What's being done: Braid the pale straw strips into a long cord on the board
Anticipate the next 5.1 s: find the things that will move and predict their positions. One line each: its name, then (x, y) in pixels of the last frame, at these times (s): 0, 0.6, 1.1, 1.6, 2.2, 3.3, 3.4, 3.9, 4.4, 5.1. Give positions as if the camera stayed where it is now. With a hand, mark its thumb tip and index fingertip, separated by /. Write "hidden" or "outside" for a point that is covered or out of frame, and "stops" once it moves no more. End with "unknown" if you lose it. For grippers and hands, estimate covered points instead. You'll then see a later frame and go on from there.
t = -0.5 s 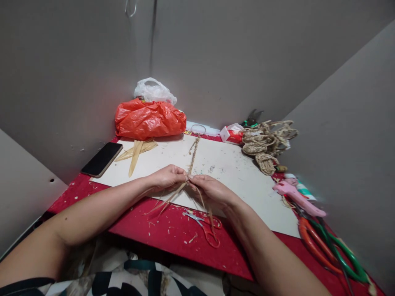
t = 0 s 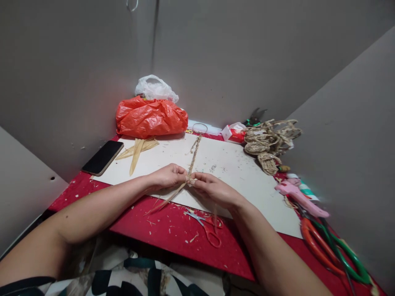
narrow pale straw strip: hidden hidden hidden hidden hidden (246, 180) (245, 181) (208, 194) (208, 194) hidden
left hand: (195, 178)/(188, 186) (182, 180)/(182, 188) (188, 207)/(184, 210) (192, 179)/(190, 188) (191, 181)/(189, 188) (187, 178)/(189, 185) (188, 178)/(190, 185) (193, 177)/(188, 183) (194, 178)/(188, 185) (192, 179)/(191, 187)
right hand: (189, 181)/(191, 186) (186, 179)/(190, 187) (187, 179)/(189, 185) (190, 179)/(192, 186) (195, 184)/(197, 194) (230, 164)/(223, 165) (227, 165)/(218, 159) (196, 179)/(199, 183) stops

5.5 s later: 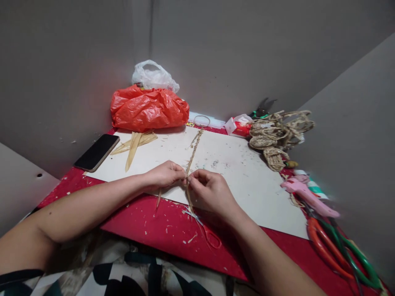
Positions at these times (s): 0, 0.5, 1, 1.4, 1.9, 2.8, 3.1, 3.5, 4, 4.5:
left hand: (189, 178)/(185, 185) (187, 177)/(178, 183) (191, 171)/(181, 178) (192, 173)/(181, 181) (180, 180)/(186, 187) (185, 174)/(185, 180) (186, 178)/(187, 186) (189, 179)/(185, 184) stops
right hand: (190, 178)/(188, 185) (189, 182)/(188, 189) (195, 178)/(189, 179) (184, 173)/(189, 186) (184, 175)/(192, 185) (185, 176)/(187, 183) (186, 179)/(189, 186) (188, 182)/(188, 190) (191, 181)/(192, 191) (182, 188)/(187, 200)

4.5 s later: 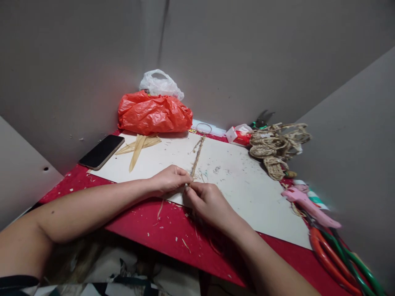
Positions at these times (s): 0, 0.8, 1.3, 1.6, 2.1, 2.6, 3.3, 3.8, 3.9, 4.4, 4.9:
braided straw cord with loose ends: (193, 173) (191, 171) (189, 173) (188, 174) (193, 169) (197, 168) (200, 161) (194, 164) (194, 164) (193, 165) (190, 165)
wide pale straw strip: (136, 152) (136, 152) (136, 152) (136, 152) (136, 152) (133, 146) (176, 198) (173, 194) (172, 194) (171, 198) (170, 202)
left hand: (194, 182)/(186, 186) (196, 178)/(189, 190) (184, 181)/(182, 187) (183, 193)/(183, 193) (185, 187)/(174, 194) (145, 142)/(142, 143) (183, 182)/(184, 174) (191, 179)/(184, 179) (190, 183)/(188, 181) (187, 176)/(182, 177) (191, 179)/(183, 179)
right hand: (187, 190)/(192, 202) (188, 178)/(191, 192) (187, 178)/(192, 190) (186, 179)/(200, 192) (191, 178)/(195, 185) (194, 175)/(197, 183) (198, 169)/(201, 181) (190, 173)/(196, 184) (189, 173)/(197, 184) (189, 174)/(197, 184) (188, 174)/(192, 181)

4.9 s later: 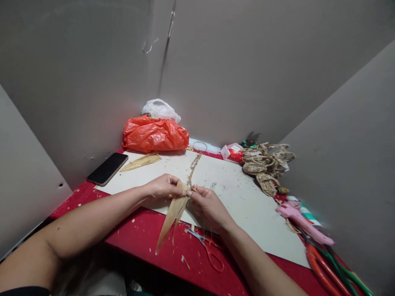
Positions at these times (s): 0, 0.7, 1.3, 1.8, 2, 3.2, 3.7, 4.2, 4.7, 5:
wide pale straw strip: (172, 215) (172, 212) (159, 173) (144, 172) stops
left hand: (190, 194)/(182, 195) (188, 194)/(184, 196) (169, 147)/(167, 148) unknown
right hand: (187, 190)/(191, 197) (186, 191)/(193, 197) (184, 193)/(194, 200) (189, 193)/(198, 198) (189, 192)/(196, 197) (191, 193)/(192, 196) (190, 195)/(195, 198) (191, 194)/(199, 200) (190, 195)/(197, 201) (188, 196)/(194, 203)

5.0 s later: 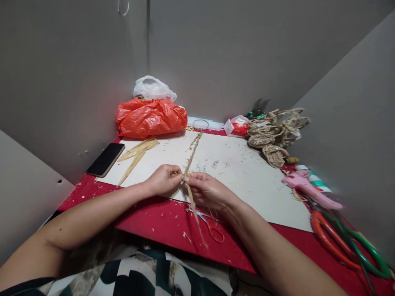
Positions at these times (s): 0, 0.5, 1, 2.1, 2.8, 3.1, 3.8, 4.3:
left hand: (184, 177)/(181, 183) (187, 177)/(184, 182) (184, 178)/(181, 183) (190, 176)/(185, 178) (191, 179)/(185, 182) (187, 180)/(183, 183) (192, 178)/(188, 179) (191, 175)/(184, 176)
right hand: (184, 179)/(192, 185) (186, 179)/(193, 186) (187, 179)/(195, 182) (186, 179)/(193, 186) (189, 184)/(188, 188) (193, 184)/(195, 193) (185, 189)/(185, 197) (187, 180)/(192, 193)

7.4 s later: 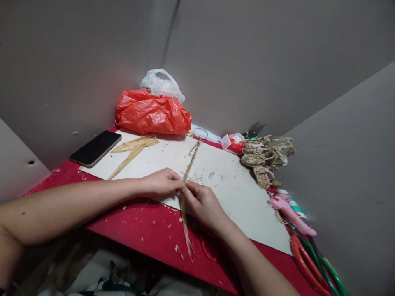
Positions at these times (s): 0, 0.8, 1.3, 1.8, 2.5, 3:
left hand: (183, 187)/(179, 195) (183, 187)/(181, 199) (189, 187)/(183, 192) (182, 191)/(180, 198) (177, 209)/(178, 206) (182, 165)/(178, 173)
right hand: (183, 189)/(183, 198) (180, 194)/(183, 209) (195, 183)/(195, 199) (183, 185)/(190, 200) (180, 186)/(183, 198) (190, 180)/(188, 189)

